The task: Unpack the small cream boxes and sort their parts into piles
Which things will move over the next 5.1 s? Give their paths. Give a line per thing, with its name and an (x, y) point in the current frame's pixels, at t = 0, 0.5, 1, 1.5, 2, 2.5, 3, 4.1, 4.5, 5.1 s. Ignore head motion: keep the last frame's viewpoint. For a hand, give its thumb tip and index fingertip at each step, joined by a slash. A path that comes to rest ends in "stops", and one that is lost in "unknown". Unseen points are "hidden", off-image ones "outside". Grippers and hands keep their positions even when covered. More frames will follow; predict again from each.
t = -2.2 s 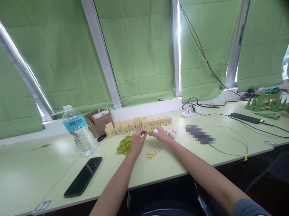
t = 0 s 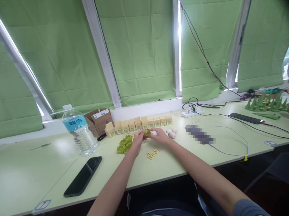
green clover-shaped plastic piece: (147, 133) (149, 134) (149, 134) (143, 132) (144, 132) (146, 131) (151, 134) (154, 138) (155, 140) (132, 161)
white rounded piece: (154, 133) (154, 133) (153, 133) (156, 131) (153, 141) (153, 134) (167, 121) hidden hidden hidden
left hand: (146, 129)/(148, 130) (149, 131)/(150, 129) (149, 131)/(150, 131) (142, 128)/(144, 131) (144, 130)/(145, 129) (145, 131)/(145, 129) (151, 135)/(150, 136) (153, 137)/(153, 139) (154, 139)/(154, 140) (131, 164)/(129, 168)
right hand: (149, 135)/(147, 133) (150, 135)/(148, 135) (150, 135)/(148, 136) (152, 134)/(152, 135) (152, 147)/(150, 149) (150, 136)/(151, 134) (166, 123)/(165, 119) (169, 127)/(167, 124) (169, 122)/(166, 122) (154, 129)/(149, 131)

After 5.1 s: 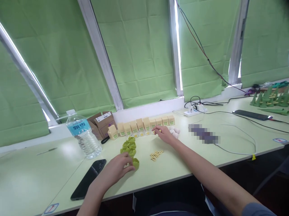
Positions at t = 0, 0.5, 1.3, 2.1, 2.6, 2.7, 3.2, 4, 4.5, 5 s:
green clover-shaped plastic piece: (135, 163) (117, 152) stops
small cream box: (153, 122) (153, 122) (153, 121) (152, 121) (153, 111) (152, 113) (152, 131) (152, 133) stops
left hand: (135, 167)/(133, 170) (115, 156)/(115, 158) (154, 125)/(155, 117) (153, 121)/(153, 118) (151, 114)/(151, 107) (151, 116)/(149, 108) (151, 136)/(149, 127) (148, 133)/(148, 132) (149, 134)/(149, 132) (150, 135)/(149, 131)
right hand: (156, 130)/(152, 132) (156, 132)/(153, 134) (157, 133)/(152, 135) (156, 133)/(152, 136) (156, 134)/(151, 135) (155, 136)/(150, 134) (156, 126)/(151, 126) (150, 140)/(150, 128) stops

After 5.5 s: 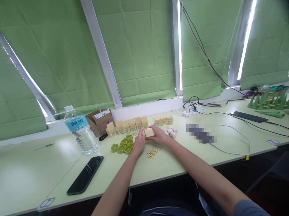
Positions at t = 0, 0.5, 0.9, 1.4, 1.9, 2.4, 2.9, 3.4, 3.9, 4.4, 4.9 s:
left hand: (145, 134)/(146, 129) (145, 131)/(141, 126) (140, 130)/(138, 125) (141, 133)/(146, 134) (149, 134)/(148, 132) (151, 137)/(148, 131) (153, 138)/(150, 132) (150, 137)/(148, 131) (151, 137)/(147, 127) (149, 134)/(145, 127) (146, 133)/(145, 128)
right hand: (148, 139)/(149, 129) (147, 137)/(150, 128) (148, 141)/(147, 129) (148, 140)/(148, 130) (150, 131)/(149, 129) (154, 129)/(149, 129) (153, 134)/(147, 132) (152, 129)/(150, 129) (155, 124)/(153, 125) (154, 131)/(150, 129) (155, 131)/(150, 131)

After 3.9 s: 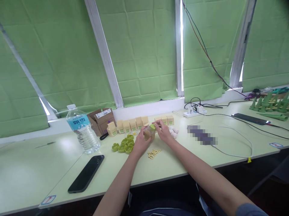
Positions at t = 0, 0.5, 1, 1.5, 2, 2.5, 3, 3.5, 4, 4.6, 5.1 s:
small cream box: (149, 133) (148, 134) (150, 135) (150, 136) (151, 137) (150, 115) (151, 118) (150, 121) stops
green clover-shaped piece with white tip: (153, 127) (154, 131) (155, 132) (156, 133) (158, 130) (155, 134) (154, 134) (154, 134) (154, 133) (149, 132) (148, 130)
left hand: (152, 137)/(148, 127) (150, 134)/(146, 127) (147, 133)/(146, 128) (151, 134)/(145, 130) (151, 134)/(150, 130) (148, 115)/(147, 114) (149, 117)/(150, 117) (148, 119)/(147, 114) (155, 132)/(156, 129) (151, 129)/(150, 127) (146, 127)/(146, 127)
right hand: (156, 124)/(154, 125) (155, 131)/(151, 129) (156, 131)/(151, 131) (158, 127)/(154, 125) (161, 124)/(157, 123) (156, 131)/(152, 133) (155, 131)/(151, 133) (155, 131)/(151, 133) (158, 130)/(155, 128) (155, 126)/(152, 126) (151, 131)/(150, 125)

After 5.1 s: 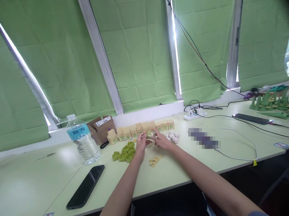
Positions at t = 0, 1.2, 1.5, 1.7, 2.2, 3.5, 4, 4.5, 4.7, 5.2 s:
clear plastic cap: (154, 135) (151, 137) (160, 127) (164, 126) (166, 130) (166, 130) (166, 131) hidden hidden hidden
left hand: (147, 133)/(147, 133) (140, 132)/(141, 134) (139, 133)/(140, 135) (142, 133)/(143, 135) (146, 133)/(147, 135) (148, 134)/(148, 136) stops
right hand: (151, 137)/(150, 131) (150, 141)/(151, 134) (156, 131)/(157, 123) (161, 128)/(163, 121) (165, 130)/(164, 128) (168, 127)/(166, 127) (166, 128)/(165, 126) (167, 131)/(166, 126) (169, 131)/(167, 126) (168, 130)/(170, 126)

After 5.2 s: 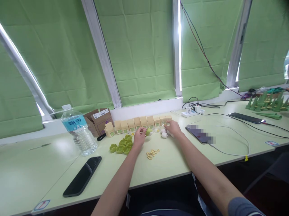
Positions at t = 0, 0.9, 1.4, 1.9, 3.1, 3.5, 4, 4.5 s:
right hand: (166, 126)/(167, 122) (165, 124)/(164, 121) (165, 127)/(164, 127) (152, 129)/(150, 125) (148, 133)/(149, 127) (148, 133)/(148, 130) stops

